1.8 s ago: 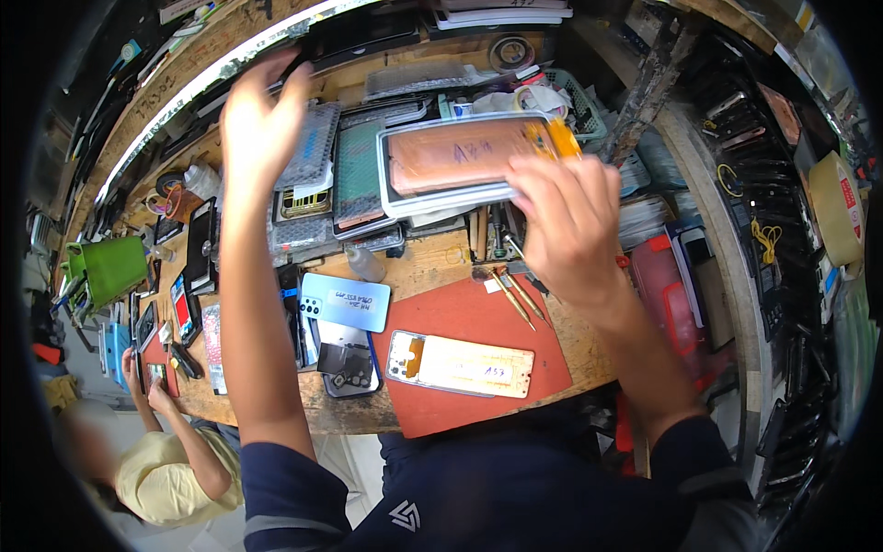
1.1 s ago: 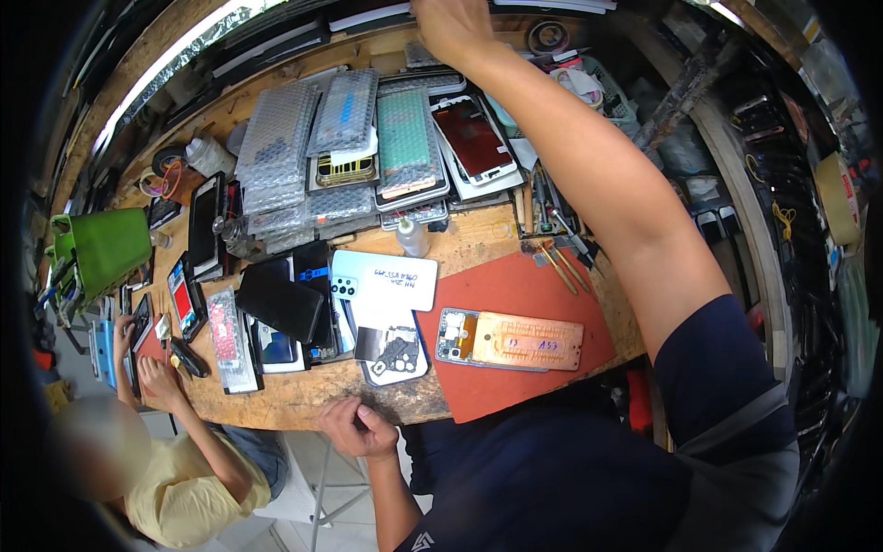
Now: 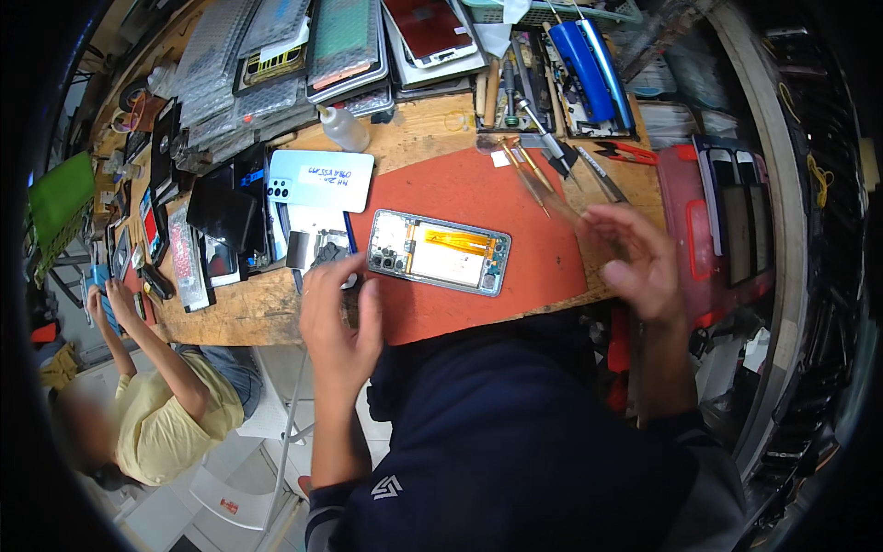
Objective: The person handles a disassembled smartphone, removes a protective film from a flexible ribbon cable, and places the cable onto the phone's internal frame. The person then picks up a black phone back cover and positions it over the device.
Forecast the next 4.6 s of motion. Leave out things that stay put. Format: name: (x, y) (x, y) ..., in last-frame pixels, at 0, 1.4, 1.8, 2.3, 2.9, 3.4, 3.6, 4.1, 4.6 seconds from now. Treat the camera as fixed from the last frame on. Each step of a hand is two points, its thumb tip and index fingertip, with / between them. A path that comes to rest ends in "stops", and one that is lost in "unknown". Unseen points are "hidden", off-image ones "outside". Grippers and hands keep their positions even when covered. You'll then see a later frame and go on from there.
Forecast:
copper-backed phone display panel: (573, 224) (563, 182) (530, 231) (489, 237) stops
opened smartphone frame: (439, 254) (439, 254) (435, 292) stops
roll of masking tape: outside outside outside outside outside outside outside outside (527, 113)
left hand: (370, 285)/(361, 259) (418, 208)/(405, 147) (404, 334)/(444, 282) (389, 279)/(394, 271) (359, 272)/(357, 260) (335, 328)/(316, 304) (329, 314)/(320, 294) (353, 254)/(353, 238) (474, 63)/(496, 66)
right hand: (603, 269)/(584, 206) (581, 177)/(565, 143) (555, 225)/(544, 194) (539, 222)/(537, 197) (557, 193)/(553, 186) outside outside outside (523, 182)/(516, 117)

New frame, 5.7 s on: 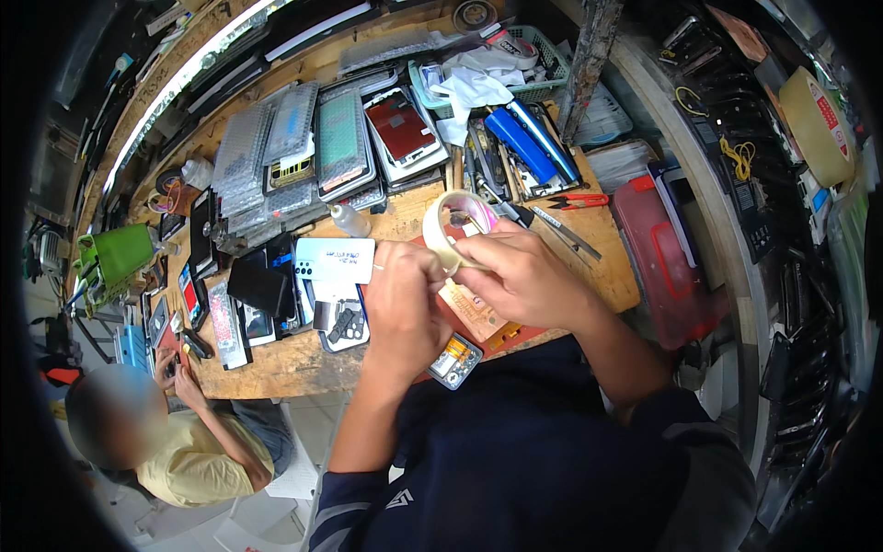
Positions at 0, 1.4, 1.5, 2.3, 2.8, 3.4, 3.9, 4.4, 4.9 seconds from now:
roll of masking tape: (459, 230) (424, 273) (473, 170) hidden hidden hidden hidden hidden hidden
orange flex ribbon cable: (455, 348) (455, 348) (455, 348) (455, 348) (448, 337) (512, 313) (572, 288) (515, 278) (472, 290)
left hand: (421, 276)/(429, 267) (407, 358)/(396, 322) (430, 373)/(404, 323) (406, 337)/(402, 332) (398, 333)/(396, 324) (450, 387)/(428, 362) (485, 371)/(475, 353) (491, 329)/(488, 316) (484, 331)/(475, 317)
right hand: (460, 272)/(455, 245) (449, 307)/(433, 289) (480, 202)/(477, 185) (432, 313)/(433, 310) (431, 316)/(429, 304) (451, 370)/(454, 358) (569, 276)/(563, 267) (510, 298)/(521, 304) (481, 311)/(502, 311)

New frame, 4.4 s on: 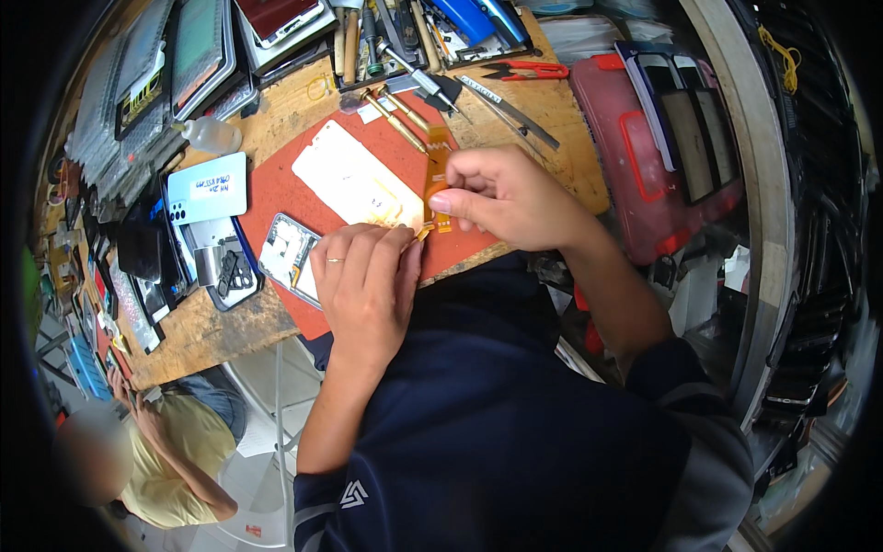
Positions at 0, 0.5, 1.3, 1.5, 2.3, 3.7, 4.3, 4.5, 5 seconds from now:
orange flex ribbon cable: (437, 177) (379, 198) (376, 196) (376, 191) (382, 185) (375, 186) (370, 193) (362, 166) (382, 200)
left hand: (412, 248)/(404, 232) (402, 251)/(386, 237) (406, 251)/(399, 239) (410, 253)/(398, 240) (403, 246)/(397, 237) (405, 242)/(397, 232) (403, 248)/(382, 240) (406, 273)/(366, 281) (418, 266)/(401, 269)
right hand: (433, 205)/(449, 212) (395, 226)/(425, 223) (399, 229)/(424, 214) (389, 226)/(415, 212) (396, 220)/(421, 205) (394, 216)/(423, 200) (394, 213)/(418, 199) (379, 201)/(411, 187) (406, 236)/(437, 223)

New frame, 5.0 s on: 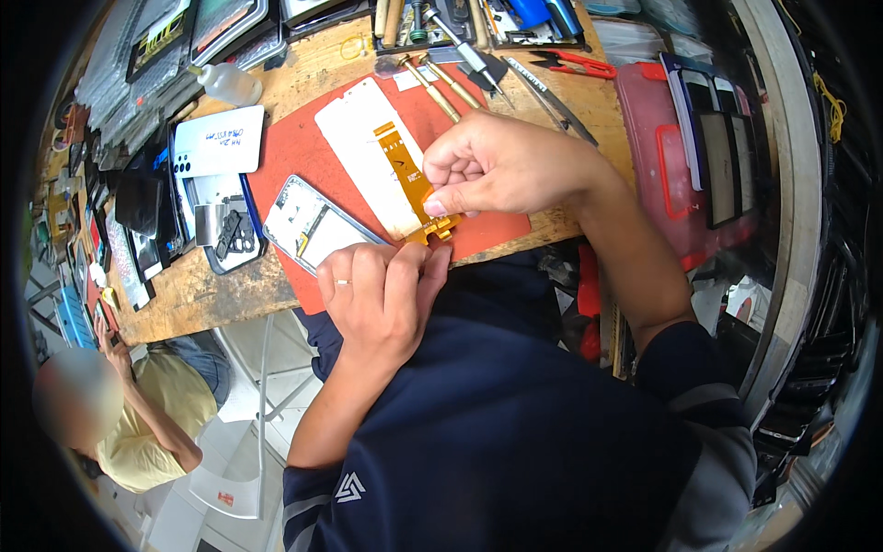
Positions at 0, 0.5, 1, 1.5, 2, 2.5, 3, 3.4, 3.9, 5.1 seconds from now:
copper-backed phone display panel: (375, 159) (375, 159) (375, 159) (375, 159) (375, 159) (375, 159) (375, 159) (375, 159) (382, 152) (368, 185)
orange flex ribbon cable: (408, 174) (409, 166) (399, 172) (393, 173) (397, 179) (401, 166) (391, 175) (388, 170) (414, 183) (406, 209)
left hand: (435, 250)/(418, 251) (429, 237)/(415, 226) (425, 237)/(420, 224) (422, 233)/(415, 219) (421, 231)/(416, 219) (424, 227)/(411, 218) (418, 235)/(411, 221) (419, 231)/(414, 219) (436, 235)/(434, 217) (428, 266)/(423, 254)
right hand: (428, 216)/(464, 206) (432, 206)/(474, 188) (429, 205)/(469, 186) (424, 206)/(460, 191) (426, 186)/(429, 177) (445, 218)/(444, 209) (442, 214)/(440, 206) (439, 224)/(443, 210) (469, 158)/(455, 145) (451, 252)/(391, 168)

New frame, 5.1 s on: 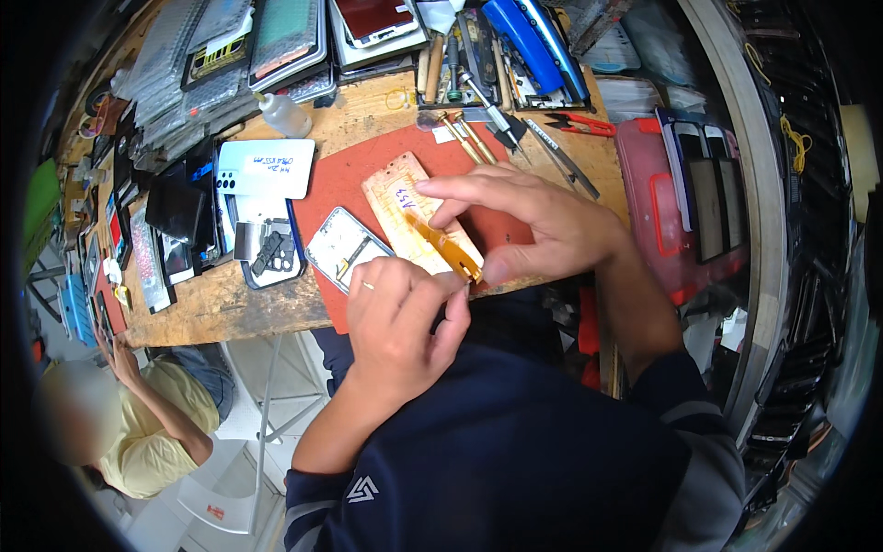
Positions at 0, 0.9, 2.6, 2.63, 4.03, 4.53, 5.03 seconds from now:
copper-backed phone display panel: (421, 221) (395, 185) (497, 275) (501, 272) (507, 278) (503, 277) (513, 236)
opened smartphone frame: (353, 257) (353, 257) (405, 272) (403, 272) (406, 269) (392, 268) (407, 254)
orange flex ribbon cable: (441, 244) (394, 118) (412, 266) (413, 265) (417, 259) (408, 256) (416, 239)
left hand: (455, 294)/(455, 282) (381, 209)/(363, 202) (373, 293)/(373, 265) (368, 295)/(369, 269) (385, 297)/(385, 248) (380, 302)/(375, 232) (390, 300)/(376, 265)
right hand: (478, 282)/(431, 209) (446, 190)/(424, 110) (467, 283)/(430, 273) (467, 279)/(433, 270) (463, 277)/(431, 263) (455, 274)/(423, 258) (475, 230)/(435, 211)

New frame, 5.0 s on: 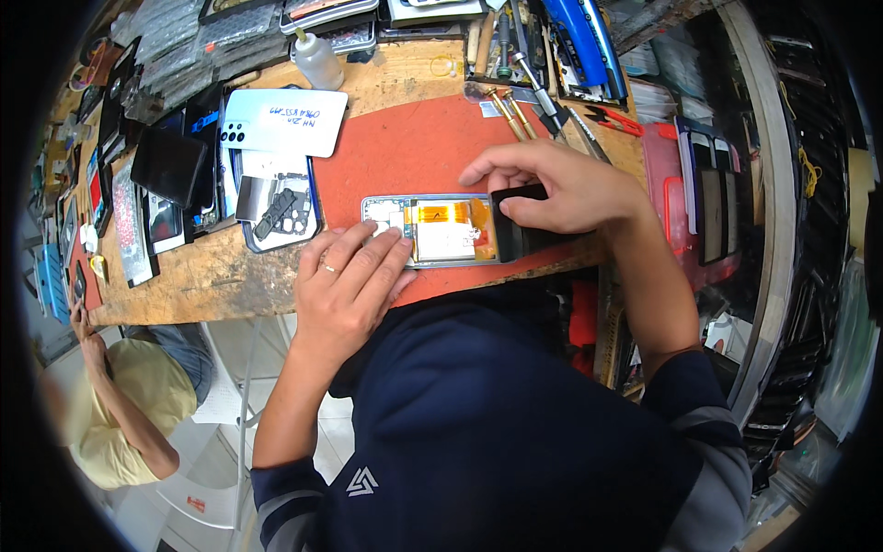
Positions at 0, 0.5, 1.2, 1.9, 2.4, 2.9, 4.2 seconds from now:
copper-backed phone display panel: (542, 221) (552, 227) (552, 227) (553, 236) (556, 229) stops
opened smartphone frame: (429, 230) (428, 232) (424, 233) (424, 233) (423, 235) (414, 239) (394, 245)
left hand: (410, 279)/(400, 240) (405, 278)/(408, 255) (391, 276)/(398, 268) (388, 279)/(395, 268) (382, 279)/(393, 277) (375, 280)/(385, 279) (359, 280)/(366, 282)
right hand: (511, 211)/(468, 188) (602, 165)/(593, 144) (602, 194)/(593, 157) (554, 275)/(554, 202) (575, 250)/(583, 188) (654, 182)/(661, 163) (622, 176)/(630, 157)

